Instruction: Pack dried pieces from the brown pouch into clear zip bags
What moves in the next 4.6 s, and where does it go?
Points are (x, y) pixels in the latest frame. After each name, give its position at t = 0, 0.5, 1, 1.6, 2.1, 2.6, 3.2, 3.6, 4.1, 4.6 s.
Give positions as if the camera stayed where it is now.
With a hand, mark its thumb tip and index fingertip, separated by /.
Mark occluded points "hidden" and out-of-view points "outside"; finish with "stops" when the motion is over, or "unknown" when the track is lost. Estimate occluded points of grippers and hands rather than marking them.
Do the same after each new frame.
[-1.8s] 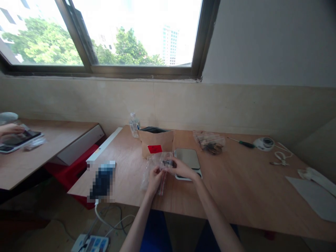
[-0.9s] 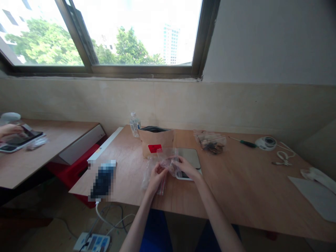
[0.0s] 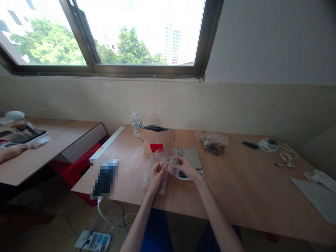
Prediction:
left hand: (166, 166)/(166, 166) (167, 167)/(166, 165) (166, 171)/(166, 166) (160, 168)/(159, 167) (158, 168)/(157, 167) (157, 168)/(157, 166) (158, 168)/(158, 167) (158, 168)/(157, 167) (159, 167)/(157, 168) (162, 167)/(161, 166)
right hand: (171, 165)/(168, 158) (173, 163)/(171, 158) (171, 159)/(168, 157) (169, 156)/(166, 154) (164, 163)/(161, 158) (171, 156)/(167, 154) (157, 127)/(152, 126) (146, 130)/(152, 128) (177, 134)/(174, 132) (167, 166)/(165, 165)

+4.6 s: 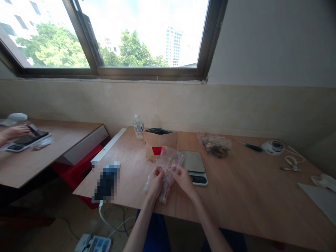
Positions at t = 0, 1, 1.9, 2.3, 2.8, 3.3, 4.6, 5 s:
clear zip bag with red seal: (169, 162) (167, 163) (179, 166) (179, 169) (162, 177) stops
clear zip bag with red seal: (217, 148) (217, 148) (217, 148) (217, 148) (217, 148) (219, 149) (188, 190) (186, 183)
left hand: (165, 170)/(164, 170) (164, 170)/(164, 168) (170, 173)/(171, 171) (172, 166)/(173, 163) (156, 165)/(153, 164) (170, 179)/(167, 167) (179, 179)/(178, 187) (185, 182)/(185, 191)
right hand: (169, 170)/(168, 169) (166, 128)/(164, 127) (189, 152)/(184, 155) (188, 152)/(183, 156) (200, 152)/(198, 150) (220, 156)/(219, 151) (206, 204)/(189, 195) (190, 190)/(189, 189)

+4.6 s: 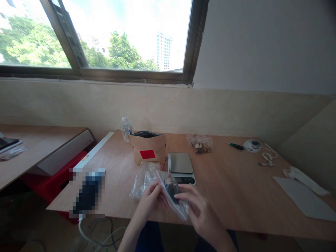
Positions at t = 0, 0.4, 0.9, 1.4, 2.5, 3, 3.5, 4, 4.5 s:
clear zip bag with red seal: (172, 193) (170, 186) (175, 183) (171, 178) (154, 171) (152, 170) (149, 166) stops
bunch of dark and tan dried slices: hidden hidden hidden (172, 179) (159, 168) (158, 168) (157, 164) (153, 166) (160, 132)
left hand: (166, 183)/(166, 191) (172, 185)/(172, 194) (174, 190)/(173, 200) (170, 191)/(164, 170) (159, 179)/(159, 168) (158, 178)/(157, 167) (154, 175)/(153, 167) (153, 175)/(153, 171) (154, 175)/(155, 170)
right hand: (192, 205)/(176, 198) (176, 192)/(175, 192) (190, 177)/(189, 178) (185, 160)/(183, 161) unknown

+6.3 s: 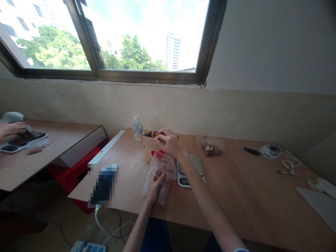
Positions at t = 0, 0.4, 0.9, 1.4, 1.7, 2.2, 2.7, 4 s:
bunch of dark and tan dried slices: (155, 134) (164, 129) hidden hidden hidden hidden hidden hidden
small tan dried piece: hidden hidden hidden hidden hidden (167, 167) (175, 147) hidden
left hand: (164, 174)/(165, 171) (164, 173)/(165, 169) (164, 174)/(166, 170) (166, 174)/(167, 176) (163, 173)/(163, 170) (162, 172)/(164, 178) (161, 171)/(163, 171) (165, 174)/(166, 173)
right hand: (156, 139)/(155, 142) (164, 130)/(160, 124) (162, 135)/(156, 132) (166, 166)/(164, 165) (164, 172)/(162, 169) (166, 169)/(164, 166) (177, 148)/(176, 145) (181, 152)/(180, 147)

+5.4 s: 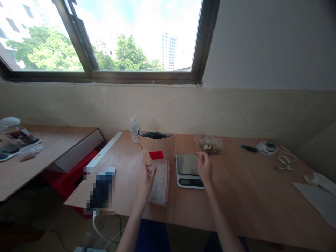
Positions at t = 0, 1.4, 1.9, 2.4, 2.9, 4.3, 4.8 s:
clear zip bag of pale and dark dried pieces: (209, 146) (205, 193) (191, 192) (185, 183) (186, 183) (173, 168) (160, 169)
bunch of pale and dark dried pieces: hidden (207, 180) hidden hidden hidden (167, 171) (166, 169)
left hand: (155, 167)/(151, 166) (193, 185)/(192, 187) (194, 185)/(186, 192) (189, 183)/(189, 188) (191, 184)/(189, 191) (175, 177)/(173, 171) (166, 174)/(166, 169)
right hand: (198, 155)/(195, 153) (221, 174)/(212, 175) (204, 186)/(203, 182) (190, 192)/(189, 192) (193, 192)/(190, 198) (189, 153)/(190, 151) (163, 173)/(159, 160)

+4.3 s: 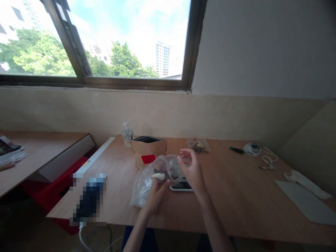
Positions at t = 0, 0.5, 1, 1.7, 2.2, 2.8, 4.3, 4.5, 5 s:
clear zip bag of pale and dark dried pieces: (166, 172) (153, 174) (153, 175) (155, 174) (155, 174) (156, 169) (153, 172) stops
bunch of pale and dark dried pieces: (160, 175) (158, 173) (156, 171) (159, 167) (160, 168) (151, 132) hidden hidden hidden
left hand: (168, 180)/(165, 175) (159, 179)/(159, 173) (157, 179)/(161, 179) (153, 175)/(158, 171) (151, 173)/(157, 171) (150, 173)/(157, 168) (150, 175)/(154, 172) (149, 175)/(150, 169) (147, 176)/(151, 171)
right hand: (179, 156)/(181, 153) (156, 178)/(152, 164) (153, 180)/(150, 170) (157, 170)/(157, 166) (159, 168)/(160, 168) (151, 133)/(150, 133) (154, 175)/(152, 171) (153, 180)/(151, 174) (156, 178)/(157, 170)

